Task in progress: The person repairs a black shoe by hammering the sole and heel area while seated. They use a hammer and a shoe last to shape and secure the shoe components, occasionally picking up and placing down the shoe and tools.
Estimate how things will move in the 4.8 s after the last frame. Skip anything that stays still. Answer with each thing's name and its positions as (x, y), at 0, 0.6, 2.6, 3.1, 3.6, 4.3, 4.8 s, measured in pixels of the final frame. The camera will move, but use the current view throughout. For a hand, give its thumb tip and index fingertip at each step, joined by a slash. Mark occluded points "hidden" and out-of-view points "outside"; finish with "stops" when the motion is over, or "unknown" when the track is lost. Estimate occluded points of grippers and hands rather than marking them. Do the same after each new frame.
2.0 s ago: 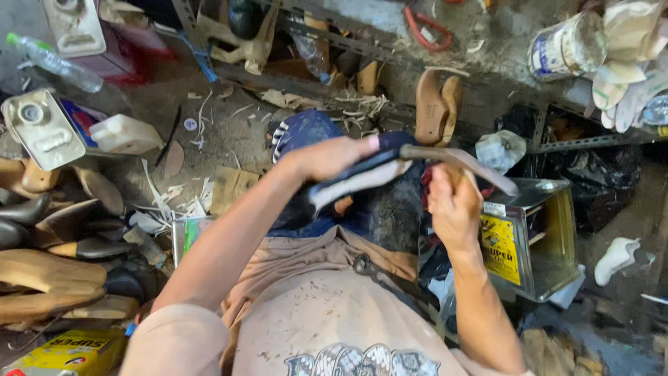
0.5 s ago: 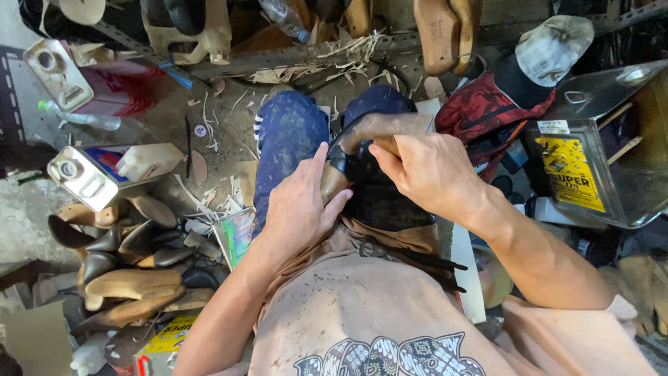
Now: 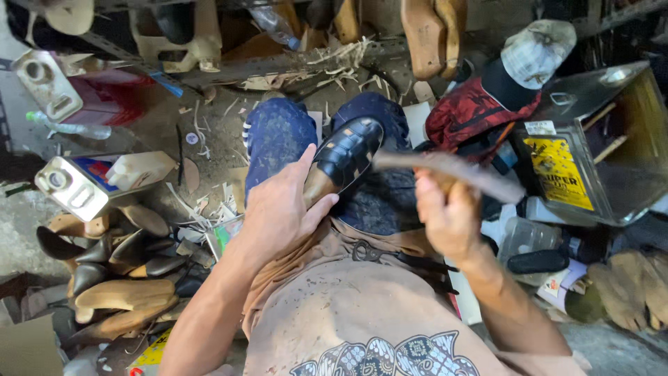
black leather shoe on a wooden last: (338, 162) (346, 166) (318, 163) (285, 150) (295, 151) (302, 152) (307, 164)
cobbler's hammer with wooden handle: (445, 175) (474, 60) hidden outside stops
left hand: (331, 201)/(311, 146) (338, 202)/(319, 151) (326, 195)/(329, 176) (249, 140)/(291, 122) (252, 143)/(303, 129) (257, 143)/(311, 129) (261, 150)/(326, 129)
right hand: (420, 179)/(425, 190) (426, 117)/(445, 111) outside (391, 39)/(396, 8) (379, 89)/(378, 80) stops

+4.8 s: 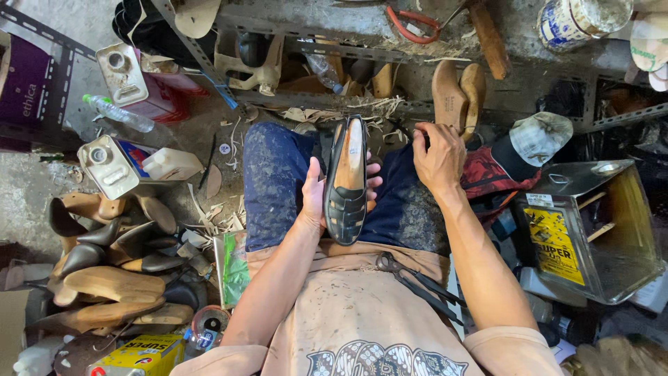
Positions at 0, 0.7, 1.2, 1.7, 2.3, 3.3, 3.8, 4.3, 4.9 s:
black leather shoe on a wooden last: (347, 180) (363, 174) (359, 172) (367, 161) (347, 173) (348, 172) (342, 169) (364, 175) (361, 166)
black-handled metal pincers: (415, 280) (415, 280) (415, 280) (403, 275) (422, 230) outside (424, 250) (417, 274) (417, 274)
left hand: (312, 159)/(368, 155) (381, 197)/(389, 161) (394, 193)/(390, 162) (394, 164)/(384, 145) (386, 185)/(383, 156) (389, 185)/(383, 159) (380, 178)/(376, 150) (395, 192)/(395, 168) (404, 186)/(397, 156)
right hand: (416, 133)/(416, 127) (396, 186)/(407, 155) (398, 185)/(403, 152) (416, 283)/(421, 277) (425, 241)/(406, 232) (471, 0)/outside (430, 257)/(424, 257) (410, 189)/(405, 166) (402, 178)/(407, 157)

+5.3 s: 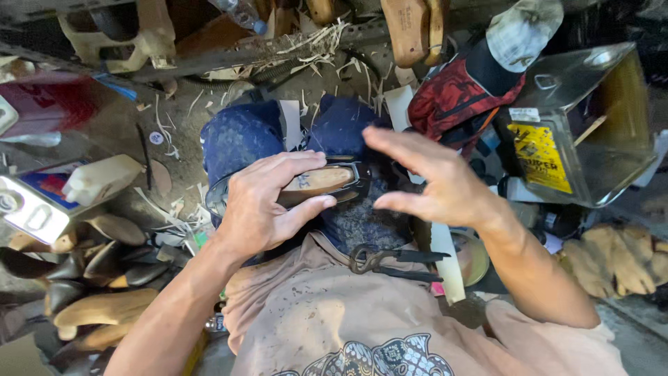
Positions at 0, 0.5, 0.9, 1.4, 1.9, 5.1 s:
black leather shoe on a wooden last: (292, 186) (297, 182) (287, 180) (295, 191) (283, 174) (288, 158)
left hand: (329, 197)/(324, 165) (337, 195)/(337, 165) (330, 196)/(328, 162) (356, 205)/(344, 169) (339, 192)/(344, 161) (310, 143)/(315, 135)
right hand: (374, 197)/(368, 138) (359, 201)/(352, 159) (347, 200)/(346, 153) (366, 206)/(357, 169) (350, 192)/(360, 160) unknown

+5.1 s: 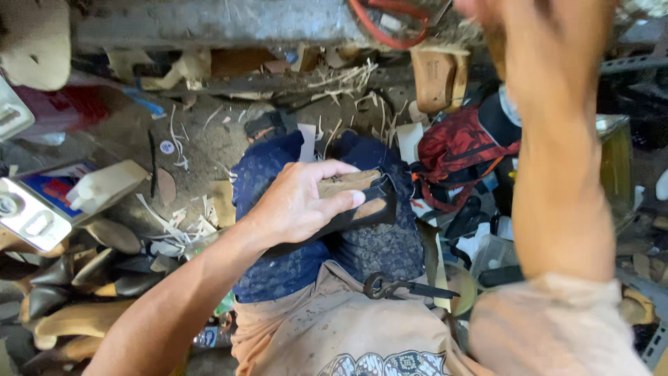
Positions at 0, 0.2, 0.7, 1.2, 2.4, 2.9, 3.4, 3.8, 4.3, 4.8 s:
black leather shoe on a wooden last: (334, 207) (341, 203) (353, 203) (349, 204) (330, 205) (330, 204) (330, 207) stops
cobbler's hammer with wooden handle: hidden (505, 62) (505, 62) (505, 62) hidden (487, 246) (508, 241) (494, 226) (473, 223) (439, 236)
left hand: (359, 197)/(360, 186) (364, 197)/(364, 183) (371, 198)/(372, 188) (371, 199)/(374, 189) (358, 185)/(361, 174) (359, 185)/(365, 170) (361, 189)/(365, 172) (362, 191)/(367, 172) (356, 181)/(365, 173) (344, 165)/(361, 168)

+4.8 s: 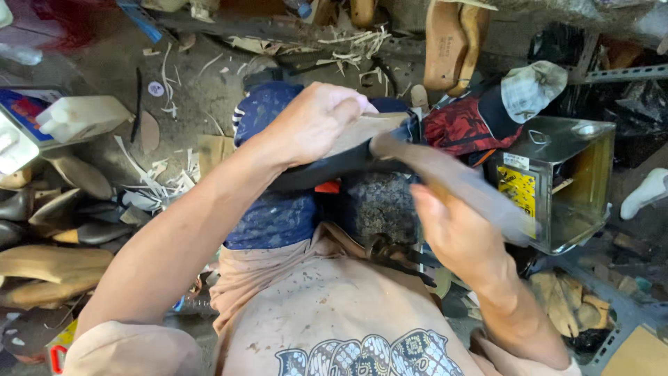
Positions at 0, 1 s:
cobbler's hammer with wooden handle: (449, 183) (414, 181)
left hand: (362, 104)/(376, 114) (347, 105)/(367, 121)
right hand: (415, 188)/(424, 190) (399, 183)/(396, 167)

